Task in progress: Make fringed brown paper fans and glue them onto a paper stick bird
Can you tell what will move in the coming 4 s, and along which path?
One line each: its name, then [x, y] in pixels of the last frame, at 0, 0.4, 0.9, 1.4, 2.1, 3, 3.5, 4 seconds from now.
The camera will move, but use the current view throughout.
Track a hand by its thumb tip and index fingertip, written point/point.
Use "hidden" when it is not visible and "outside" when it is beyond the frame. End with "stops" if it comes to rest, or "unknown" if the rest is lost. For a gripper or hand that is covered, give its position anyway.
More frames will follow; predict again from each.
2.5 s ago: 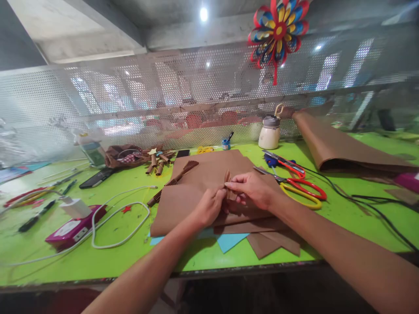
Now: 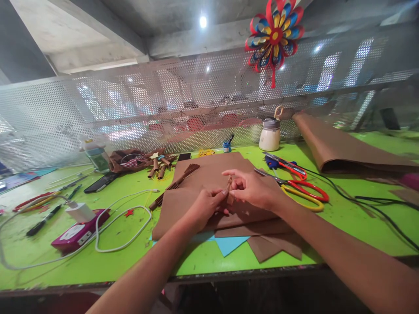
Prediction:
small fringed brown paper fan: [228, 187] [228, 186] [229, 187] [228, 189] [230, 186] [230, 179] [235, 175] [233, 178]
left hand: [231, 191]/[233, 200] [231, 194]/[230, 195] [233, 195]/[234, 189] [233, 194]/[236, 190] [233, 195]/[233, 185] [232, 192]/[231, 196] stops
right hand: [232, 193]/[222, 175] [230, 192]/[223, 177] [230, 191]/[224, 179] [233, 193]/[224, 174] [229, 191]/[225, 175] [227, 181]/[228, 185] [229, 181]/[233, 185] [227, 184]/[231, 189]

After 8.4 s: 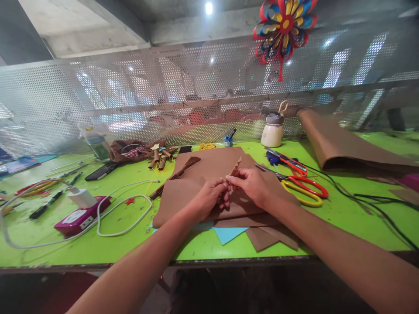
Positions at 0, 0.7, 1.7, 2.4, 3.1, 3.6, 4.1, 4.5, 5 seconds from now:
small fringed brown paper fan: [234, 172] [226, 179] [225, 172] [233, 172] [233, 172] [228, 169] [224, 173] [225, 170] [223, 176]
left hand: [230, 186]/[231, 191] [227, 185]/[227, 191] [220, 182]/[219, 192] [227, 190]/[229, 186] [226, 191]/[228, 186] [225, 182]/[225, 192] [222, 186]/[223, 194] [223, 185]/[227, 193] [232, 189]/[235, 194]
right hand: [227, 178]/[230, 184] [226, 182]/[226, 187] [228, 180]/[225, 179] [230, 175]/[225, 174] [231, 177]/[225, 175] [231, 181]/[225, 174] [227, 182]/[227, 183] [227, 180]/[227, 181] [228, 184]/[229, 186]

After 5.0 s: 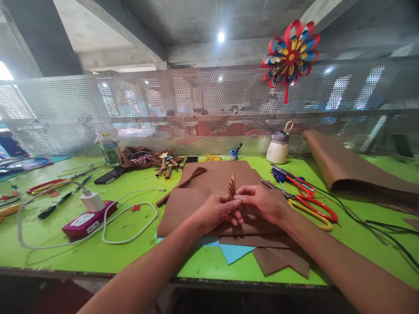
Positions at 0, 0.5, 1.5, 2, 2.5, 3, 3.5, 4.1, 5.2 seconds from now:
small fringed brown paper fan: [232, 189] [232, 195] [231, 195] [231, 191] [227, 184] [236, 188] [238, 187] [235, 188] [220, 184]
pleated brown paper piece: [185, 182] [185, 182] [202, 179] [210, 178] [232, 184] [230, 181] [227, 187] [241, 166] [233, 173]
left hand: [241, 203]/[243, 209] [241, 207]/[244, 214] [237, 208]/[245, 214] [239, 201]/[238, 209] [238, 197]/[236, 203] [238, 201]/[232, 205] [237, 193]/[236, 205] [231, 195]/[228, 206] [230, 196]/[228, 191]
right hand: [237, 199]/[238, 200] [224, 177]/[221, 176] unknown

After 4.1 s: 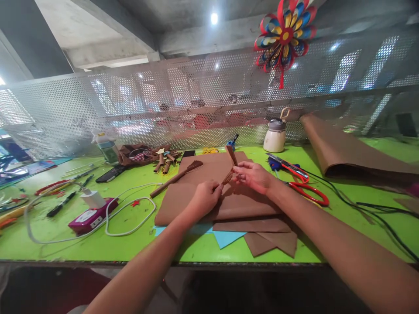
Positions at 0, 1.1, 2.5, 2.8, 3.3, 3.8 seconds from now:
small fringed brown paper fan: [227, 180] [212, 177] [202, 174] [208, 179] [211, 184] [207, 179]
pleated brown paper piece: [232, 158] [225, 165] [220, 175] [220, 180] [229, 182] [225, 186]
left hand: [223, 186]/[221, 197] [221, 187]/[219, 182] [213, 174]/[213, 181] [223, 185]/[221, 187] [231, 193]/[225, 196] [222, 180]/[223, 184]
right hand: [234, 170]/[236, 170] [230, 177]/[232, 178] [229, 172]/[233, 175] [228, 179]/[229, 180] [231, 173]/[233, 173] [228, 176]/[230, 181]

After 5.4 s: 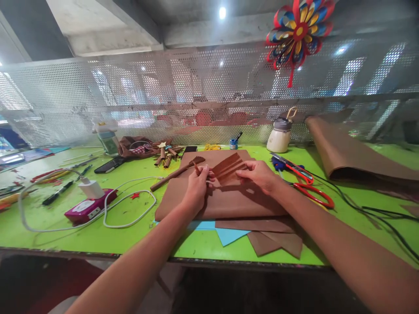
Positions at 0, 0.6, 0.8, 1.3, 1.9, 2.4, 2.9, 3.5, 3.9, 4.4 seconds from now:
small fringed brown paper fan: [197, 170] [203, 172] [201, 172] [201, 172] [198, 172] [198, 173] [184, 166] stops
pleated brown paper piece: [228, 169] [220, 169] [221, 170] [222, 166] [217, 165] [216, 166] [204, 155] [207, 154] stops
scissors with yellow and red handles: [308, 194] [308, 194] [308, 194] [305, 194] [308, 197] [325, 167] [245, 193] [240, 192] [242, 192] [243, 190]
left hand: [210, 166]/[210, 173] [221, 171]/[222, 175] [218, 171]/[221, 170] [217, 171]/[221, 170] [212, 169]/[217, 170] [212, 169]/[217, 170] [200, 160]/[204, 160] [203, 160]/[209, 161] stops
right hand: [236, 173]/[237, 173] [231, 183]/[226, 187] [234, 181]/[227, 182] [299, 186]/[294, 184] [303, 200]/[290, 185] [309, 175]/[305, 166] [227, 188]/[233, 182] [226, 189]/[229, 182] [227, 188]/[229, 183] [229, 187]/[232, 185]

